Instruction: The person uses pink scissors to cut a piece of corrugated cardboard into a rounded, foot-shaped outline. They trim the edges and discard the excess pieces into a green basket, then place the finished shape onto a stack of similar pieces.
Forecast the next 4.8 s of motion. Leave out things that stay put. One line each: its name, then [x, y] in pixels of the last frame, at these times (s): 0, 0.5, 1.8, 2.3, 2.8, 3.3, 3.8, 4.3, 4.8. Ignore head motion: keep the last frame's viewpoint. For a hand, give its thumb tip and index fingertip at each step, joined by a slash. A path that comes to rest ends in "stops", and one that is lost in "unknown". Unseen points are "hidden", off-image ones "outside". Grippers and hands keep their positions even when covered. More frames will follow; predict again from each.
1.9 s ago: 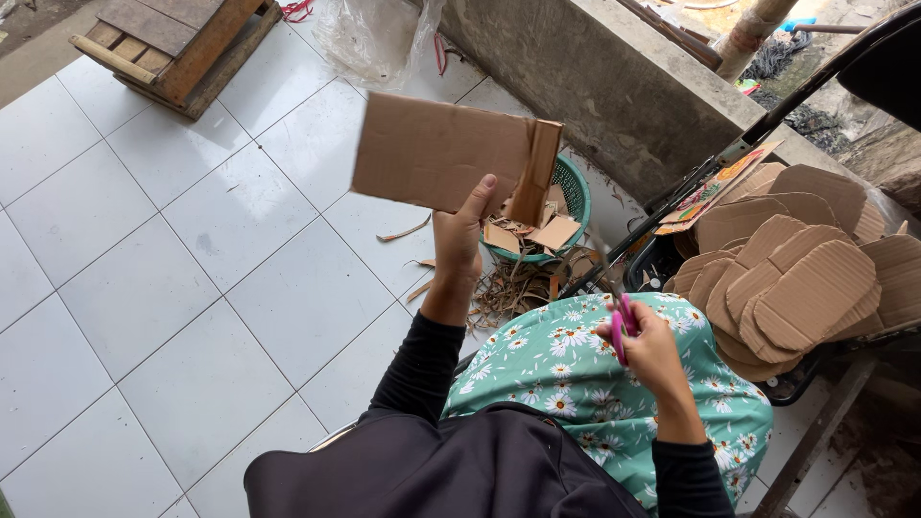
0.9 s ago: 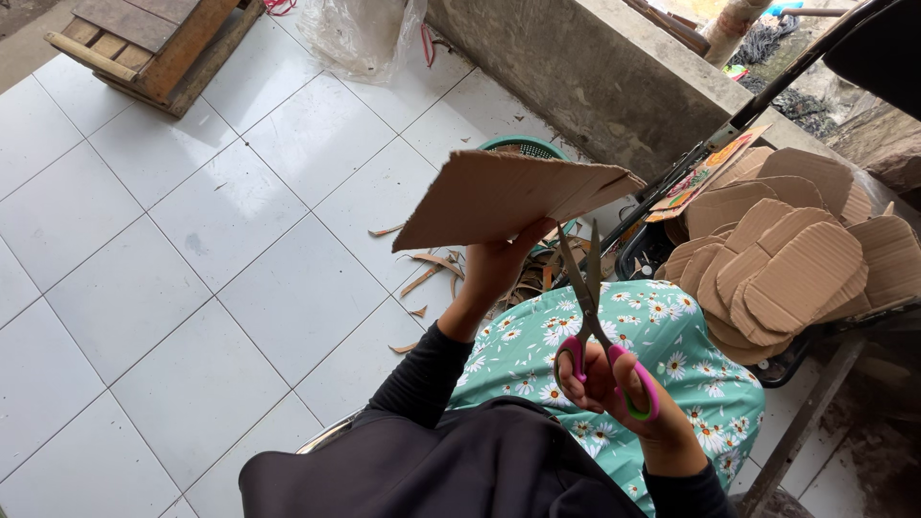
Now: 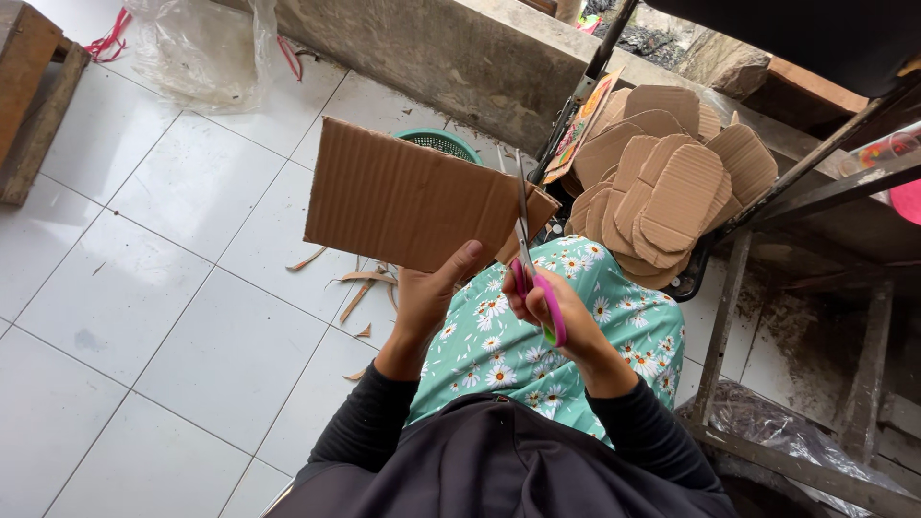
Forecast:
corrugated cardboard piece: [414, 199] [386, 186] [440, 182] [438, 193] [433, 202] [409, 185] [389, 177] [389, 188] [383, 186]
pink-handled scissors: [525, 256] [500, 235] [504, 200] [494, 220] [498, 222] [492, 215] [468, 224] [463, 212] [464, 211]
left hand: [469, 246]/[458, 222] [444, 229]/[434, 202] [387, 210]/[399, 208] [380, 216]/[395, 222] [376, 212]/[385, 219] [330, 179]/[357, 164] [427, 194]/[426, 190] [427, 201]/[430, 204] [417, 208]/[417, 205]
right hand: [543, 295]/[506, 291] [494, 264]/[490, 273] [486, 226]/[485, 217] [477, 248]/[479, 254] [485, 245]/[485, 257] [484, 240]/[488, 255] [456, 239]/[463, 258] [459, 220]/[453, 244] [446, 235]/[456, 233]

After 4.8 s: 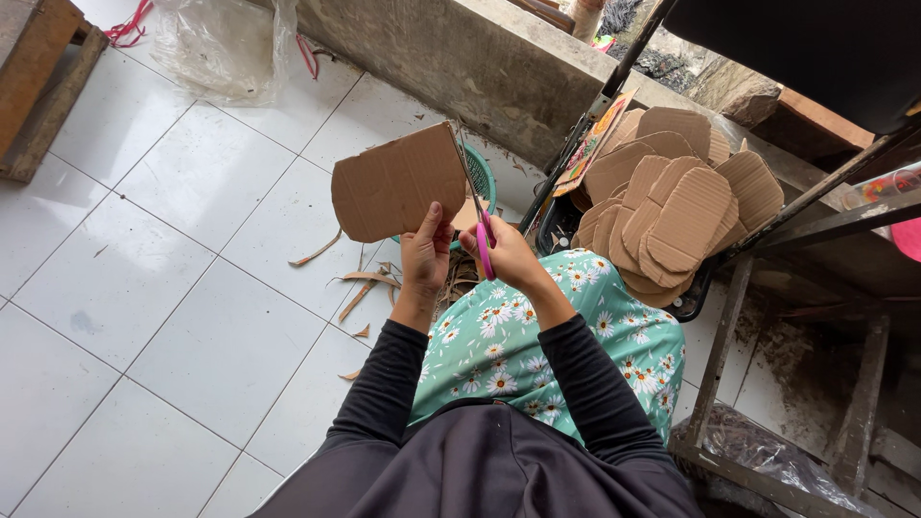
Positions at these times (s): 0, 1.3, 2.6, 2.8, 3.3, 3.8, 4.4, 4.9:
corrugated cardboard piece: [400, 183] [393, 193] [392, 164] [390, 166] [418, 184] [471, 228] [435, 189] [451, 204]
pink-handled scissors: [478, 213] [480, 210] [479, 217] [477, 223] [496, 205] [549, 222] [526, 240] [525, 243]
left hand: [431, 207]/[431, 204] [431, 221]/[431, 216] [438, 212]/[426, 188] [433, 211]/[422, 191] [440, 236]/[440, 221] [425, 215]/[426, 200] [464, 217]/[463, 208] [478, 231]/[479, 222]
right hand: [460, 236]/[468, 234] [467, 232]/[477, 247] [469, 236]/[470, 246] [465, 236]/[473, 253] [486, 223]/[478, 230] [511, 244]/[517, 241] [505, 263]/[501, 258] [508, 266]/[500, 270]

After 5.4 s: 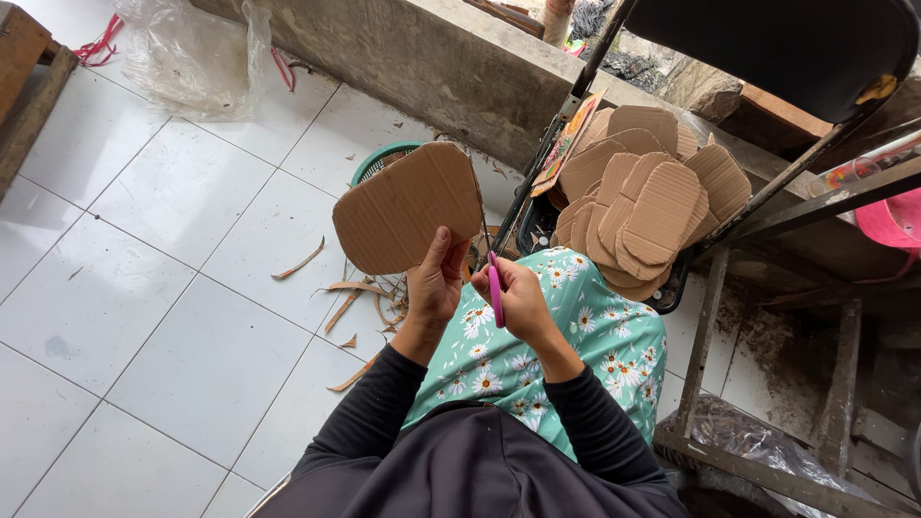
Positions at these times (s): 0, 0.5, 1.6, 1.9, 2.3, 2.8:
corrugated cardboard piece: [409, 209] [407, 209] [383, 197] [368, 190] [363, 190] [423, 218]
pink-handled scissors: [489, 249] [487, 242] [470, 227] [467, 229] [461, 231] [466, 273]
left hand: [441, 233]/[442, 224] [437, 236]/[440, 227] [404, 229]/[405, 210] [388, 228]/[387, 207] [375, 230]/[373, 206] [435, 246]/[434, 225]
right hand: [473, 273]/[479, 284] [472, 263]/[478, 277] [461, 245]/[462, 257] [457, 247]/[463, 262] [448, 249]/[464, 264] [461, 256]/[476, 249]

